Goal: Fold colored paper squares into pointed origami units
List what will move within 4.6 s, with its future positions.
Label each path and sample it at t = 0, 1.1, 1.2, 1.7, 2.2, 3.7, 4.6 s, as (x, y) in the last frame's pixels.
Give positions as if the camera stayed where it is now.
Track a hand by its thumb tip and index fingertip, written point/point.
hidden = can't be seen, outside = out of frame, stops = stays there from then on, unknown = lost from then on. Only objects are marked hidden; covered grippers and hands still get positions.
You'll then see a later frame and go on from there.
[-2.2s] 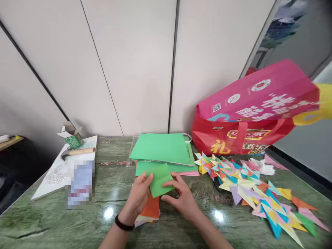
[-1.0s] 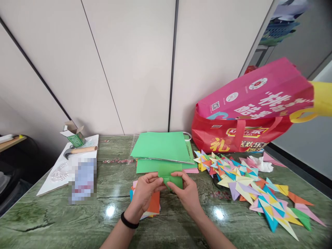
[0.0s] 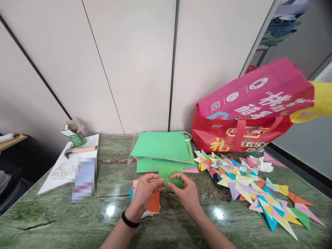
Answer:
small green paper square: (171, 174) (168, 178) (168, 178) (168, 177) (171, 176) (156, 176) (163, 193)
left hand: (165, 179)/(164, 178) (168, 186)/(167, 181) (168, 187)/(168, 180) (168, 185)/(169, 180) (170, 184)/(170, 179) (154, 182)/(152, 180) (159, 182)/(158, 183)
right hand: (168, 182)/(171, 180) (168, 185)/(170, 180) (169, 186)/(170, 181) (169, 185)/(169, 181) (169, 184)/(182, 165) (174, 183)/(177, 172) (168, 188)/(169, 183)

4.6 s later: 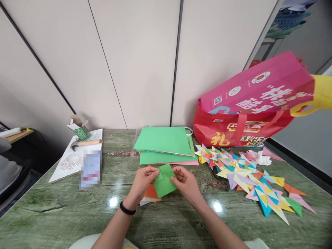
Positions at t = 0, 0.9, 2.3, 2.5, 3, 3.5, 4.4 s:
small green paper square: (165, 181) (164, 189) (166, 186) (166, 187) (166, 187) (167, 189) (167, 192)
left hand: (161, 171)/(161, 173) (163, 173)/(160, 181) (166, 175)/(163, 184) (167, 176)/(164, 184) (168, 177)/(166, 184) (169, 179)/(168, 184) (171, 183)/(158, 188)

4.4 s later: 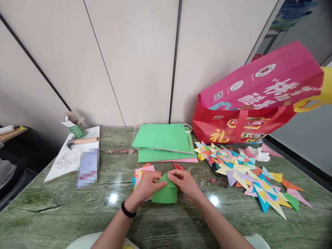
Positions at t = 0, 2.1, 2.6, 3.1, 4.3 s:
left hand: (170, 182)/(156, 186) (170, 180)/(157, 188) (173, 185)/(161, 192) unknown

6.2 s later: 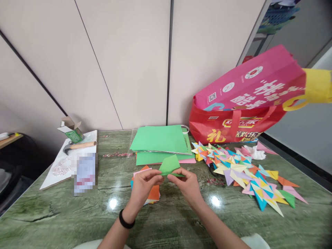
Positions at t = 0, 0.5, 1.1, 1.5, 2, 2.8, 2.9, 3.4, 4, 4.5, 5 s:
right hand: (168, 176)/(171, 177) (168, 176)/(170, 178) (168, 176)/(170, 178) (168, 176)/(171, 180) (169, 175)/(172, 178) (170, 174)/(173, 175) (169, 174)/(172, 176) (169, 175)/(172, 175) (170, 174)/(177, 163) (167, 177)/(173, 165) (168, 177)/(170, 164)

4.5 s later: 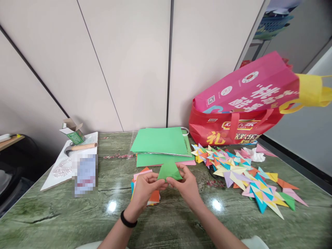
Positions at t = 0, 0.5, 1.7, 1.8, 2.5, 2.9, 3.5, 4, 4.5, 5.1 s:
small green paper square: (169, 172) (167, 173) (165, 172) (167, 174) (171, 187) (170, 192) (165, 188) (163, 188) (168, 190) (169, 191)
left hand: (167, 181)/(166, 179) (167, 181)/(164, 179) (163, 179)/(160, 178) (165, 181)/(161, 179) (167, 192)/(162, 191) (165, 190)/(164, 186) (165, 178)/(165, 184) (164, 178)/(165, 183) (166, 181)/(168, 186) (167, 183)/(169, 191)
right hand: (168, 178)/(173, 167) (168, 178)/(171, 166) (171, 181)/(172, 166) (169, 183)/(169, 169) (176, 170)/(174, 166) (169, 185)/(164, 178) (169, 179)/(168, 181) (168, 181)/(162, 177) (167, 179)/(164, 175) (168, 179)/(167, 182)

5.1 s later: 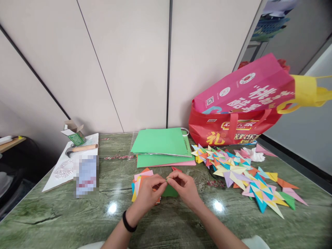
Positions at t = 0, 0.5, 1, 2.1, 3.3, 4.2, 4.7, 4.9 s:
small green paper square: (170, 191) (168, 194) (171, 196) (165, 190) (164, 195) (167, 192) stops
left hand: (167, 183)/(169, 191) (167, 184)/(169, 193) (168, 186)/(166, 198) (164, 178)/(163, 186) (166, 181)/(165, 189) stops

